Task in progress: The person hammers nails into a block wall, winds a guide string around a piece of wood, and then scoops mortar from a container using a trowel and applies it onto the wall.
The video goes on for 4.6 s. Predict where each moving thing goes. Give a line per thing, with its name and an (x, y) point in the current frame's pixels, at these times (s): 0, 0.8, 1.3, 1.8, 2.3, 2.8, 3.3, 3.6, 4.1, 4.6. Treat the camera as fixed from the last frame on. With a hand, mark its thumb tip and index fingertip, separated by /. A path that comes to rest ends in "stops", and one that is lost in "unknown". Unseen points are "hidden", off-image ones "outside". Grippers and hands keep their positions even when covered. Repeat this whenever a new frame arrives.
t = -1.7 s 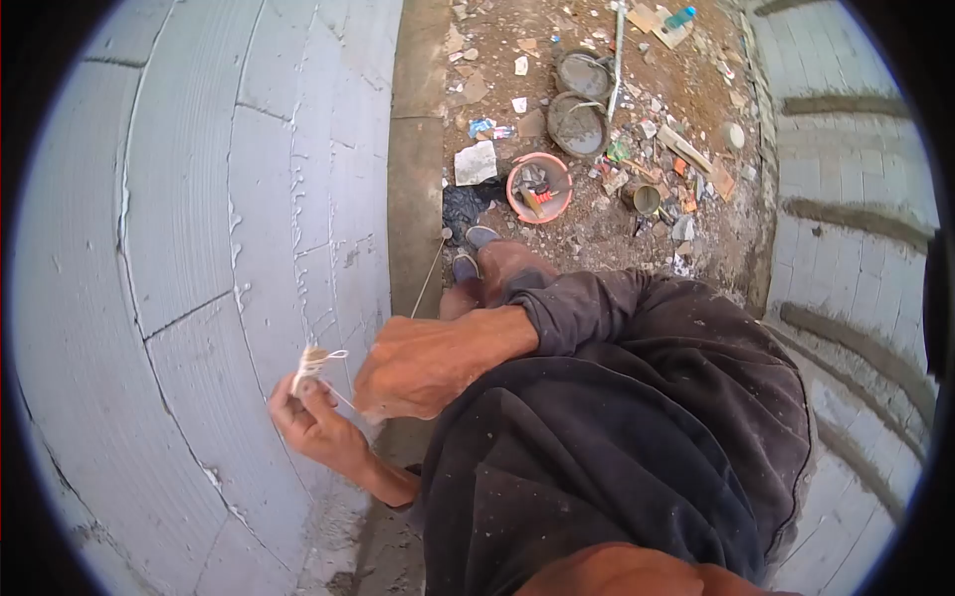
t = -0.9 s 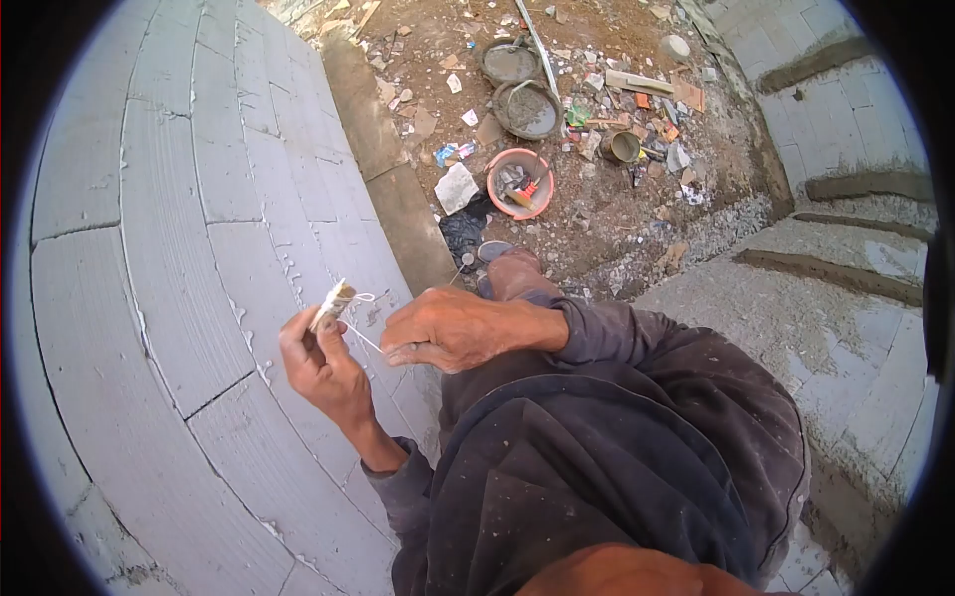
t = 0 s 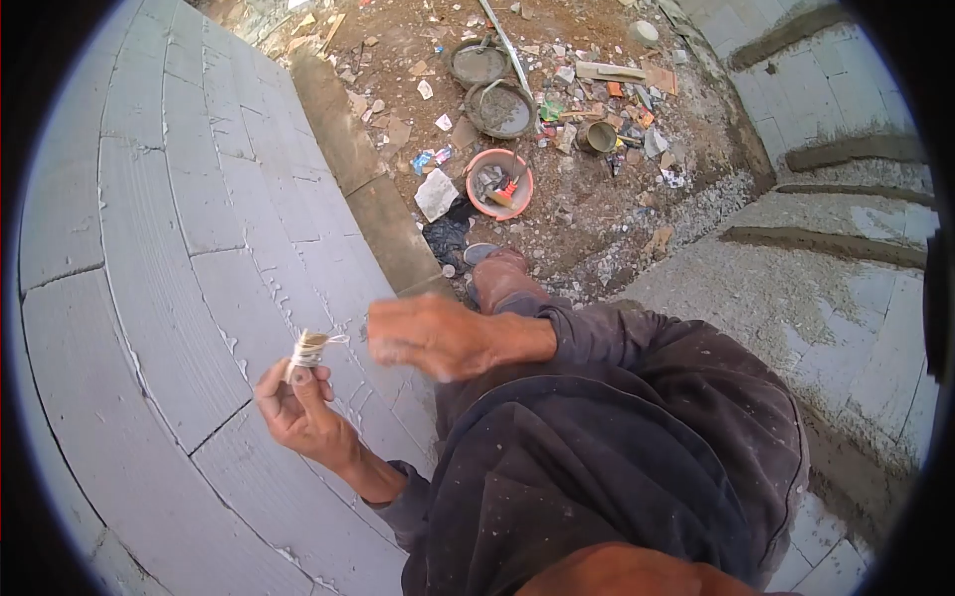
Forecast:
wooden stick wound with white string: (306, 355) (373, 343) (403, 363) (371, 371) (343, 343) (351, 318) (329, 311) (398, 331) (353, 285) (402, 304)
metal plumb bob: (448, 271) hidden hidden hidden (417, 301) (433, 284) (428, 308) (426, 323) hidden hidden
left hand: (295, 371)/(288, 366) (350, 347)/(344, 342) (381, 355)/(379, 347) (357, 368)/(352, 358) (343, 351)/(341, 345) (343, 331)/(342, 322) (322, 323)/(322, 317) (375, 329)/(374, 321) (348, 294)/(346, 289) (388, 315)/(387, 303)
right hand: (390, 379)/(382, 370) (364, 319)/(378, 307) (382, 321)/(402, 312) (375, 338)/(388, 335) (388, 345)/(401, 345) (400, 333)/(413, 331) (392, 315)/(402, 319) (384, 286)/(404, 294) (388, 316)/(409, 320) (399, 262)/(394, 290)

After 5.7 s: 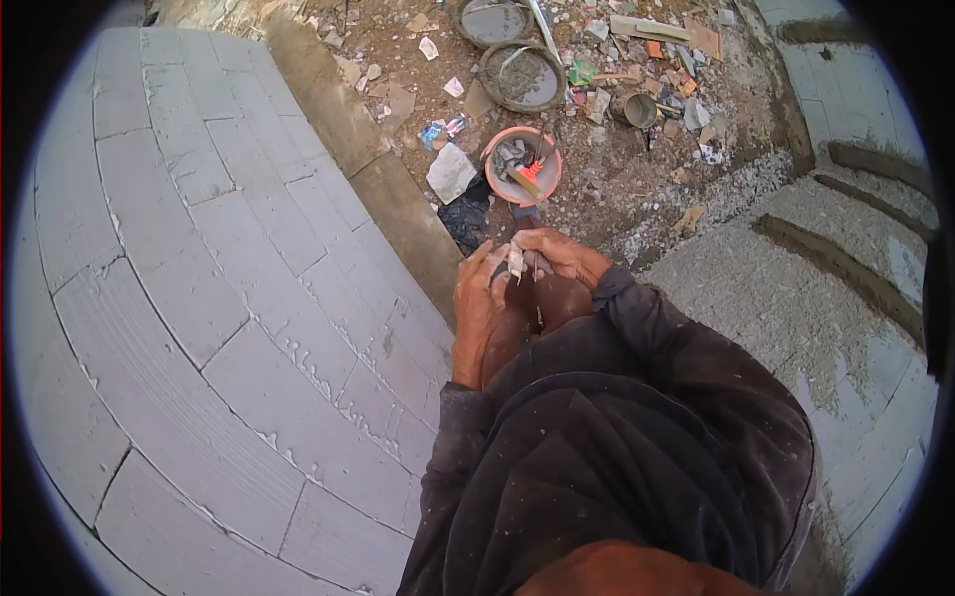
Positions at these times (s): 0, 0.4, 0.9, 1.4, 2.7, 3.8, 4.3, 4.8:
wooden stick wound with white string: (515, 261) (522, 183) (501, 151) hidden hidden hidden hidden hidden
dark mortar bucket: (494, 19) (494, 19) (494, 19) (494, 19) (482, 2) outside stops
left hand: (502, 277)/(505, 249) (498, 303)/(491, 280) (438, 285)/(422, 262) (180, 160)/(164, 149) (122, 72)/(108, 66) (121, 91)/(103, 97) (121, 90)/(100, 92) (126, 78)/(100, 91)
right hand: (517, 237)/(509, 249) (522, 183)/(524, 186) (561, 182)/(558, 186) (476, 62)/(477, 56) outside outside (330, 17)/(321, 20) (337, 22)/(333, 21)

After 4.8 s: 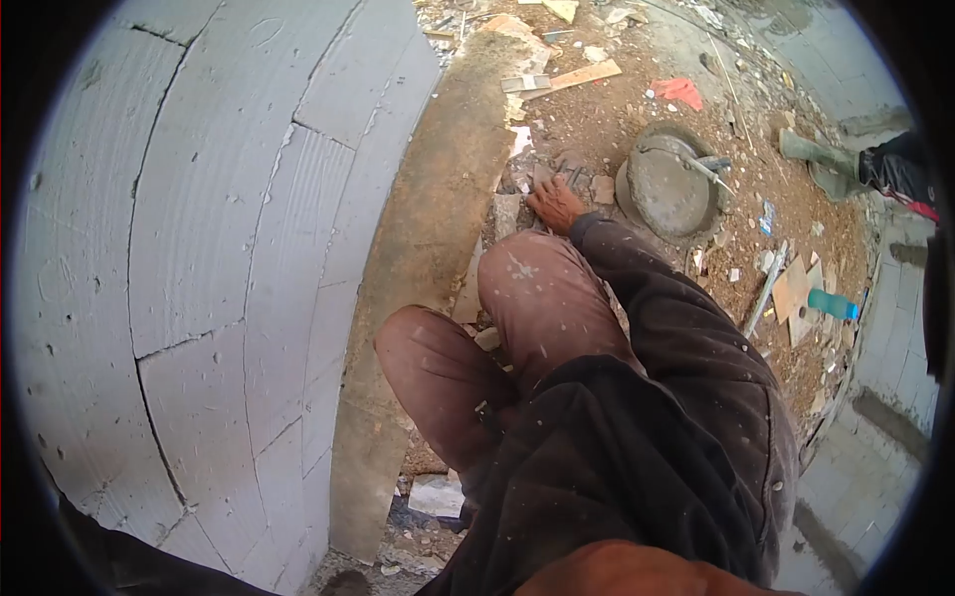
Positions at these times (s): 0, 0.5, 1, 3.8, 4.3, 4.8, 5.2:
dark mortar bucket: (670, 185) (670, 185) (670, 185) hidden (650, 191) stops
pointed steel trowel: (710, 162) (710, 162) (710, 162) hidden hidden (710, 150) (643, 159)
thin metal hand tools: (537, 186) (593, 272) (644, 314) stops
right hand: (541, 208)/(539, 198) (599, 287)/(606, 281) (718, 202)/(746, 188) unknown

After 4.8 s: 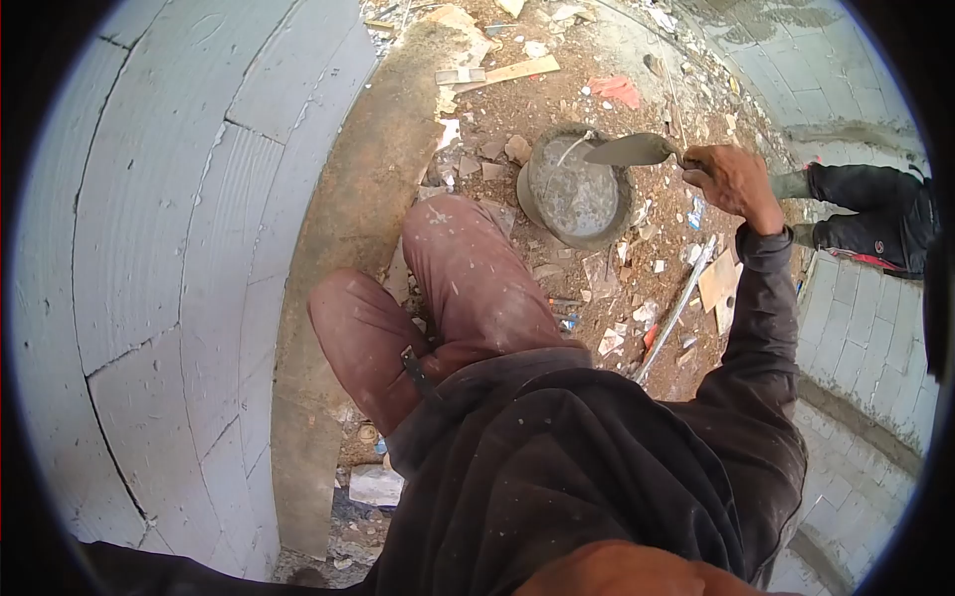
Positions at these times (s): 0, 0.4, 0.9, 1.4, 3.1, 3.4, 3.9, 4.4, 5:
pointed steel trowel: (639, 150) (572, 156) (609, 208) (593, 125) (579, 214) (594, 178) (594, 215) (576, 122) (606, 160)
right hand: (690, 169)/(690, 162) (587, 177)/(590, 178) (653, 248)/(655, 233) (634, 169)/(630, 160) (585, 215)/(593, 214) (623, 215)/(624, 205) (616, 239)/(607, 244) (504, 159)/(529, 153) (623, 208)/(626, 199)

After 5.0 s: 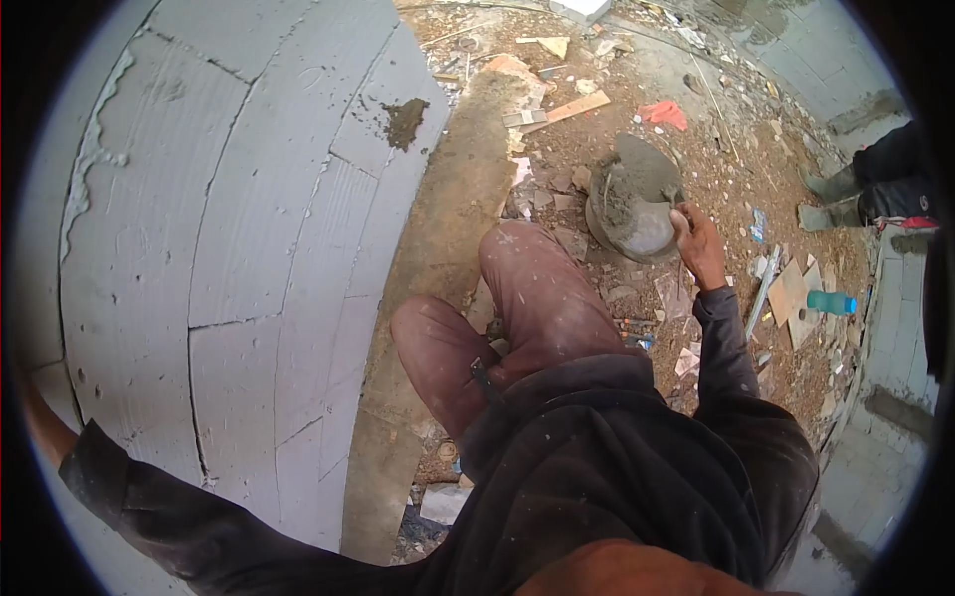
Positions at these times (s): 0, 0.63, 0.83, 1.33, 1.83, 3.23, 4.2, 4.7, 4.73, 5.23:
pointed steel trowel: (649, 171) (652, 219) (647, 177) (518, 77) (626, 215) (406, 129) (520, 154) (638, 232) (646, 236) (646, 170)
right hand: (669, 212)/(673, 204) (667, 242)/(659, 250) (628, 212)/(627, 208) (501, 141)/(513, 129) (646, 228)/(649, 234) (407, 155)/(394, 161) (566, 201)/(562, 200) (643, 233)/(651, 229) (646, 237)/(652, 233) (660, 183)/(664, 186)

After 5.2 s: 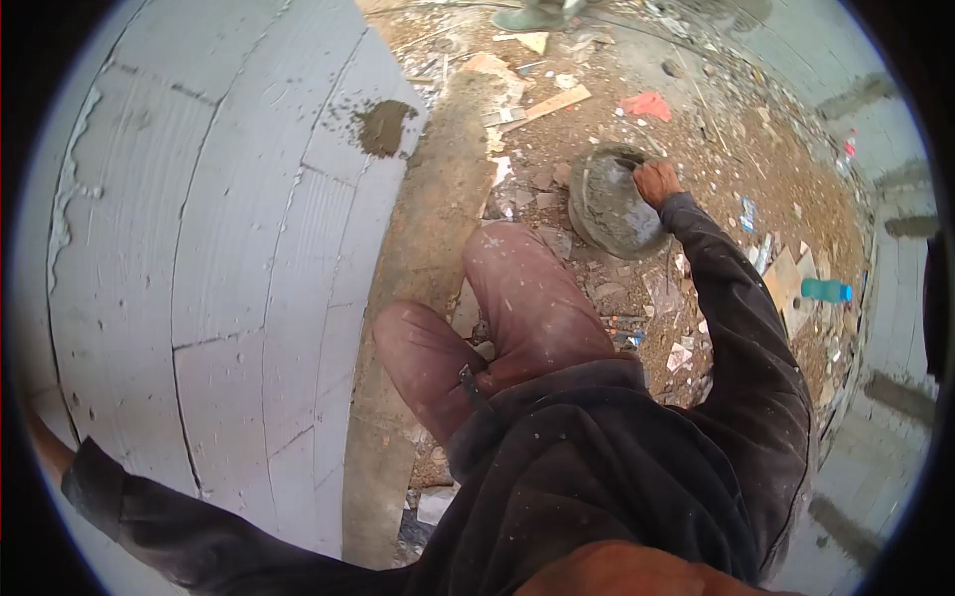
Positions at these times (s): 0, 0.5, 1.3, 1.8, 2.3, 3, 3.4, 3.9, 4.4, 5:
pointed steel trowel: (628, 164) (647, 168) (623, 221) (624, 182) (635, 222) (637, 232) (649, 179) (297, 124) (651, 178) (651, 209)
right hand: (643, 177)/(647, 179) (657, 194)/(659, 195) (634, 225)/(642, 224) (642, 202)/(646, 202) (642, 220)/(650, 219) (643, 236)/(648, 242) (648, 229)/(642, 233) (309, 215)/(327, 188) (657, 208)/(664, 212) (658, 245)/(651, 254)

